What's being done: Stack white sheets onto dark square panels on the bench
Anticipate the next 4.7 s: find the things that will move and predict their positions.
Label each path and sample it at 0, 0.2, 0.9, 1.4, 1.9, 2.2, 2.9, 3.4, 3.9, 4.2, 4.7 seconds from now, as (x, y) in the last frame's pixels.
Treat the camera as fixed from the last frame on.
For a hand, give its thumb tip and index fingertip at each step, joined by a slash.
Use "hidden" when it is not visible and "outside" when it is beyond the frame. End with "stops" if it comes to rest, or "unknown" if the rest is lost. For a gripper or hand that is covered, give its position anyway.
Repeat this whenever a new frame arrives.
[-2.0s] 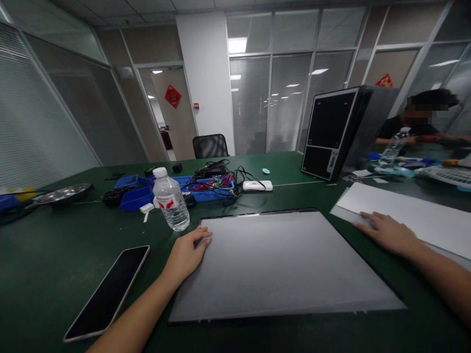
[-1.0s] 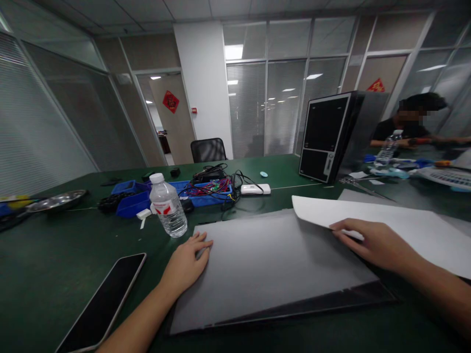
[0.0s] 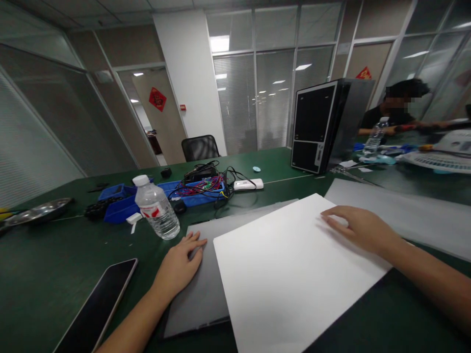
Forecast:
opaque white sheet: (291, 270) (293, 271) (290, 268) (284, 280) (273, 265) (269, 262) (259, 256) stops
translucent film sheet: (405, 213) (405, 213) (405, 213) (405, 213) (405, 213) (405, 213) (405, 213) (405, 213) (403, 225) (387, 227) hidden
right hand: (326, 220)/(321, 219) (329, 220)/(327, 222) (325, 226)/(325, 225) (320, 230)/(316, 231) (316, 241)/(308, 229) (316, 244)/(303, 234) (320, 234)/(310, 227) (339, 213)/(348, 198) (341, 211)/(345, 214) (342, 206)/(345, 208) (320, 232)/(311, 221)

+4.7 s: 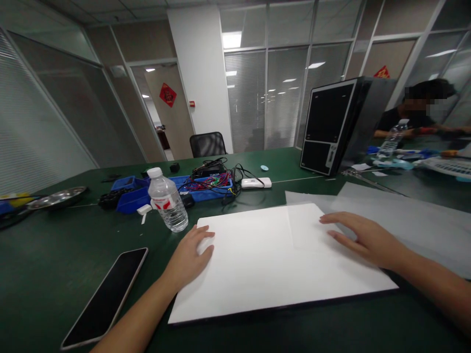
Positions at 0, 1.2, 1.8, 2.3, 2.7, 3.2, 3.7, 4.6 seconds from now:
translucent film sheet: (375, 230) (337, 240) (321, 245) (304, 258) (284, 271) (282, 271) (271, 272) (274, 264)
right hand: (332, 234)/(322, 223) (329, 237)/(320, 237) (334, 227)/(328, 228) (336, 225)/(329, 223) (327, 246)/(315, 236) (332, 236)/(323, 231) (328, 243)/(316, 236) (330, 236)/(321, 230)

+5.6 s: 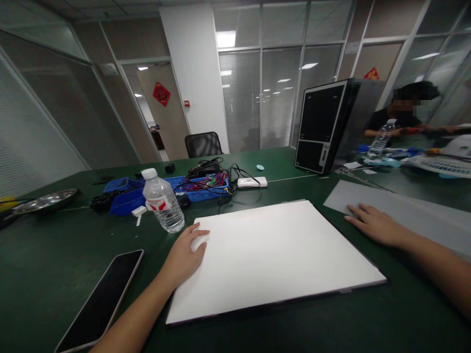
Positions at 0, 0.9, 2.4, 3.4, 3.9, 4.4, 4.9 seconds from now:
translucent film sheet with tabs: (403, 216) (396, 221) (277, 266) (267, 259) stops
smartphone: (103, 298) (103, 298) (103, 298) (103, 298) (107, 291) (110, 284) (113, 279)
left hand: (205, 242)/(208, 233) (203, 243)/(204, 229) (209, 242)/(204, 229) (187, 237)/(189, 237) unknown
right hand: (348, 215)/(348, 207) (340, 211)/(340, 213) (322, 236)/(307, 221) (325, 231)/(316, 230) (324, 233)/(315, 230) (325, 233)/(315, 230) (325, 227)/(318, 216)

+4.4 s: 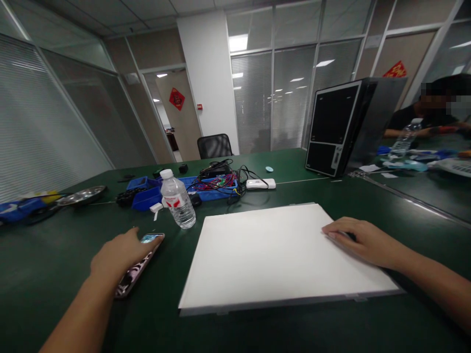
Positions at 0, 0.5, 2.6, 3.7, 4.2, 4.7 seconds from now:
opaque white sheet: (274, 253) (274, 253) (292, 233) hidden hidden (426, 207)
translucent film sheet: hidden hidden (290, 233) hidden hidden (421, 206)
translucent film sheet with tabs: (274, 256) (274, 256) (291, 233) hidden hidden (421, 206)
dark rectangular panel: hidden hidden (294, 242) hidden hidden (423, 221)
right hand: (332, 236)/(323, 233) (334, 231)/(327, 220) (366, 212)/(363, 222) unknown

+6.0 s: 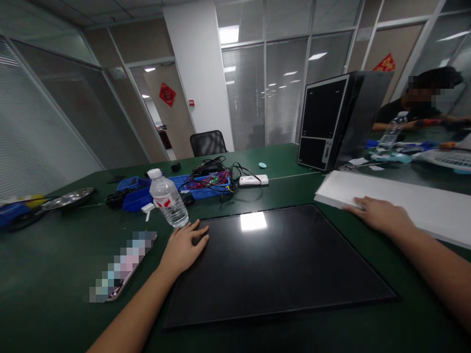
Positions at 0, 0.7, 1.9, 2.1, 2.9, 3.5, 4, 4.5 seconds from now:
translucent film sheet: hidden hidden (387, 201) (387, 201) (387, 201) outside outside outside
translucent film sheet with tabs: (405, 203) (389, 199) (284, 251) (272, 255) (261, 252) stops
left hand: (208, 236)/(209, 228) (206, 235)/(207, 228) (199, 232)/(200, 227) (201, 232)/(201, 224) (207, 243)/(205, 228) (205, 240)/(202, 224) (201, 232)/(200, 223) (203, 236)/(199, 223)

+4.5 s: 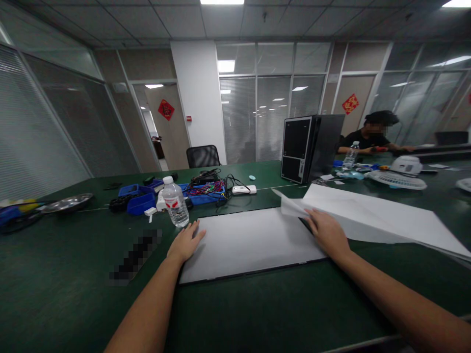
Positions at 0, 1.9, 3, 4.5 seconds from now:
opaque white sheet: (375, 214) (375, 214) (382, 221) (254, 241)
translucent film sheet: (353, 222) (250, 241) (250, 241) hidden
right hand: (307, 218)/(304, 211) (266, 278)/(251, 262) (343, 213)/(344, 218) (328, 212)/(331, 207)

